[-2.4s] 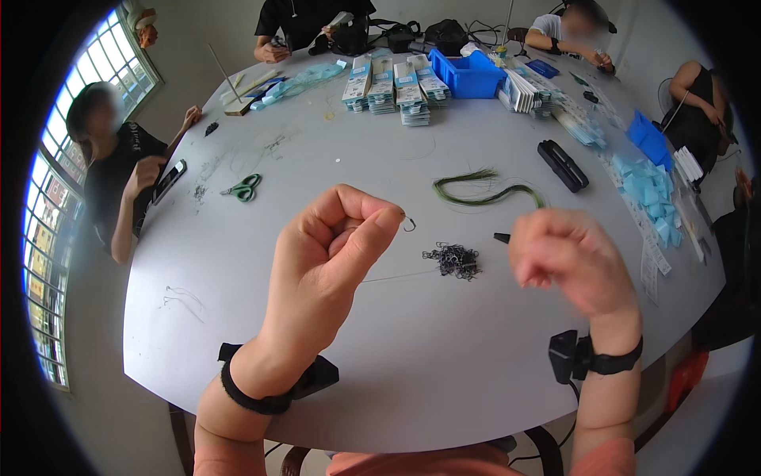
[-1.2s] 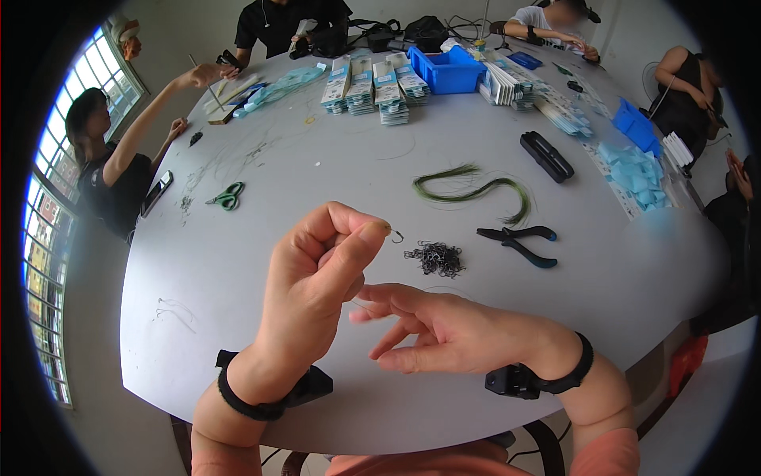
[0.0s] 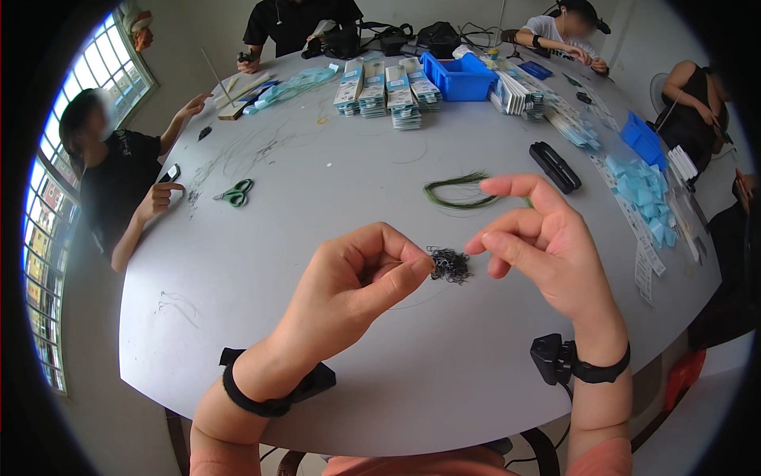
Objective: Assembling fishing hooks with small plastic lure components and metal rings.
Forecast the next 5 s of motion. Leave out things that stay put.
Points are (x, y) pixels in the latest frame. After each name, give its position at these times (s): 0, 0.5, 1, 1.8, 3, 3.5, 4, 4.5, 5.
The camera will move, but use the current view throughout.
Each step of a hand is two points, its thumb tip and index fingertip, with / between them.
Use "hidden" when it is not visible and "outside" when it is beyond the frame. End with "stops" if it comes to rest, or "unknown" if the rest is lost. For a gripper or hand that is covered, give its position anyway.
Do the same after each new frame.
thin strand of fishing line: (452, 253) (448, 259) (447, 268) (445, 273) (435, 277) (437, 276) (439, 279) (436, 279) (444, 264)
right hand: (493, 232)/(482, 200) (467, 258)/(469, 254) (462, 269)/(467, 265) (460, 269)/(467, 267) (445, 283)/(456, 267) (453, 277)/(459, 271) (453, 276)/(457, 270) (449, 281)/(454, 272) (455, 263)/(457, 259)

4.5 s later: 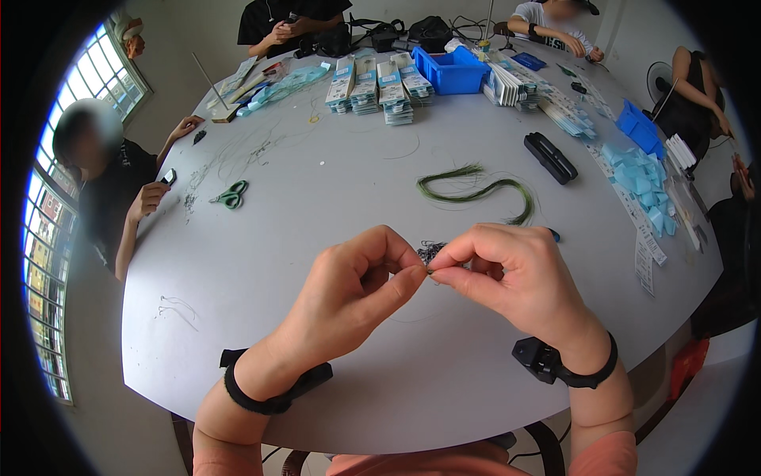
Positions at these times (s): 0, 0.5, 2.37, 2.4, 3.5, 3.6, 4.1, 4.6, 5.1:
small metal fishing hook: (428, 271) (434, 266) (436, 269) (436, 269) (427, 271) (427, 270) (429, 268) (431, 267) (410, 231)
thin strand of fishing line: (429, 274) (437, 258) (437, 265) (437, 265) (427, 275) (428, 274) (430, 272) (433, 269) (401, 301)
left hand: (418, 274)/(406, 279) (418, 268)/(408, 272) (418, 271)/(411, 269) (419, 271)/(412, 269) (414, 264)/(408, 267) (414, 263)/(408, 266) (415, 262)/(410, 268) (416, 264)/(411, 269) (387, 224)/(397, 244)
right hand: (442, 275)/(447, 266) (447, 257)/(450, 253) (456, 261)/(459, 258) (456, 261)/(459, 259) (439, 281)/(450, 273) (441, 279)/(451, 273) (445, 279)/(454, 274) (451, 272)/(462, 272) (438, 291)/(446, 280)

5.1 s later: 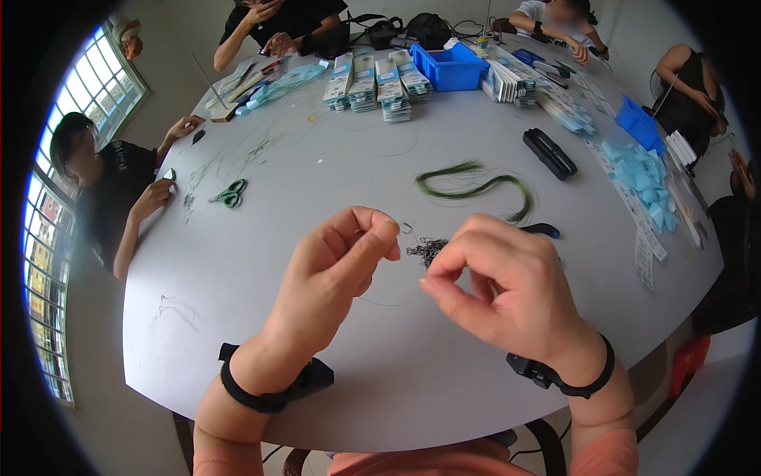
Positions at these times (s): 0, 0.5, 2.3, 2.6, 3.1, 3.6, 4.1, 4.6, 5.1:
small metal fishing hook: (407, 227) (392, 215) (426, 259) (420, 247) (407, 242) (405, 242) (428, 276) (407, 242) (398, 232)
thin strand of fishing line: (398, 297) (360, 319) (427, 261) (420, 259) (404, 269) (404, 264) (424, 259) (400, 265) (399, 258)
left hand: (384, 221)/(394, 241) (367, 209)/(382, 231) (413, 259)/(405, 259) (409, 258)/(404, 260) (396, 243)/(393, 246) (388, 249)/(378, 249) (412, 280)/(403, 274) (393, 246)/(390, 245) (383, 240)/(371, 239)
right hand: (436, 288)/(443, 277) (407, 368)/(392, 351) (439, 259)/(449, 255) (436, 270)/(436, 246) (418, 271)/(420, 275) (425, 272)/(425, 267) (436, 247)/(441, 244) (406, 274)/(417, 272) (417, 271)/(426, 274)

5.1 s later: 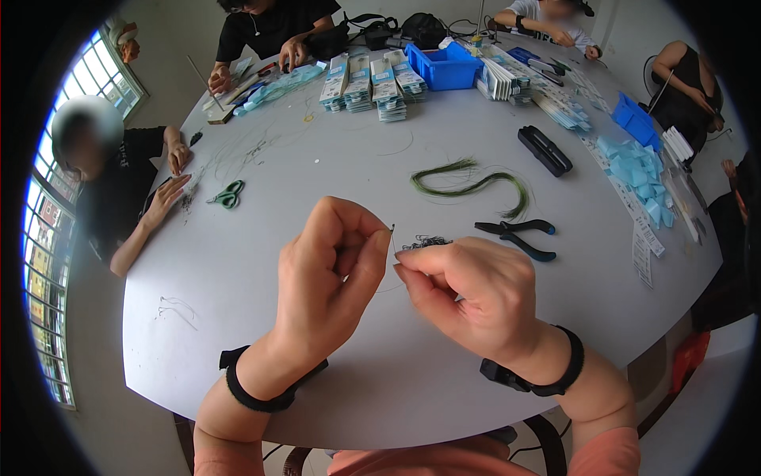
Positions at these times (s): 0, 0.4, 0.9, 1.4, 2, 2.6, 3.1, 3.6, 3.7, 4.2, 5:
small metal fishing hook: (392, 228) (400, 237) (411, 271) (426, 274) (409, 255) (410, 250) (428, 273) (424, 276) (423, 278) (421, 280) (410, 240)
thin strand of fishing line: (394, 255) (398, 254) (409, 264) (417, 261) (409, 259) (402, 272) (422, 255) (418, 260) (417, 262) (413, 266) (399, 260)
left hand: (378, 237)/(366, 236) (385, 247)/(375, 243) (397, 276)/(389, 268) (406, 278)/(396, 275) (398, 261)/(387, 261) (390, 263)/(384, 257) (406, 284)/(401, 274) (402, 287)/(398, 278) (401, 286)/(397, 280) (401, 287)/(394, 281) (391, 244)/(381, 243)
right hand: (412, 268)/(421, 270) (424, 273)/(416, 259) (436, 275)/(429, 259) (423, 255)/(429, 243) (408, 259)/(414, 262) (425, 284)/(430, 279) (432, 243)/(433, 237) (427, 251)/(428, 245) (425, 252)/(426, 245) (418, 256)/(424, 252) (409, 273)/(408, 270)

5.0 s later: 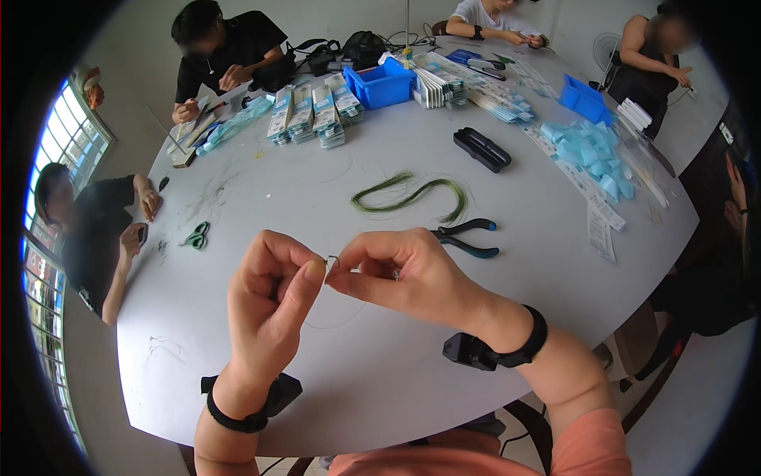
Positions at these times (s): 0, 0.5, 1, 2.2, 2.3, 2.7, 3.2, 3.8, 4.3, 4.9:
small metal fishing hook: (332, 259) (336, 264) (331, 272) (336, 269) (336, 269) (341, 274) (340, 273) (337, 271) (339, 272) (341, 278)
thin strand of fishing line: (327, 277) (329, 287) (335, 291) (333, 293) (333, 293) (337, 295) (339, 295) (334, 293) (337, 289) (340, 287)
left hand: (314, 265)/(308, 265) (315, 264)/(319, 275) (316, 265)/(317, 286) (322, 267)/(331, 275) (322, 265)/(331, 275) (327, 273)/(335, 279) (323, 272)/(332, 280) (325, 272)/(330, 278) (323, 271)/(324, 277) (330, 279)/(325, 285)
right hand: (340, 287)/(339, 285) (344, 297)/(352, 298) (354, 300)/(362, 299) (335, 296)/(332, 277) (334, 297)/(331, 281) (341, 290)/(339, 296) (344, 309)/(345, 307) (340, 285)/(336, 284) (342, 296)/(350, 291) (361, 296)/(350, 287)

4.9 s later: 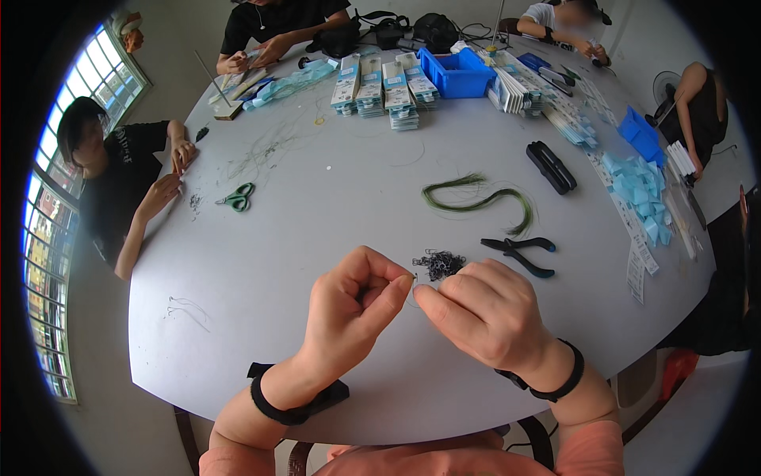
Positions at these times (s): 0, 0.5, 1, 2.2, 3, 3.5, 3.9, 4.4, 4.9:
thin strand of fishing line: (415, 288) (424, 283) (423, 285) (413, 293) (412, 295) (411, 294) (409, 287) (414, 285) (426, 277)
left hand: (404, 278)/(396, 282) (412, 290)/(404, 293) (411, 282)/(402, 285) (403, 276)/(400, 275) (405, 277)/(402, 278) (402, 274)/(399, 275) (397, 271)/(394, 272) (403, 277)/(397, 278) (414, 290)/(404, 289)
right hand: (436, 302)/(431, 293) (438, 281)/(440, 271) (427, 279)/(429, 278) (423, 302)/(435, 299) (424, 304)/(433, 300) unknown

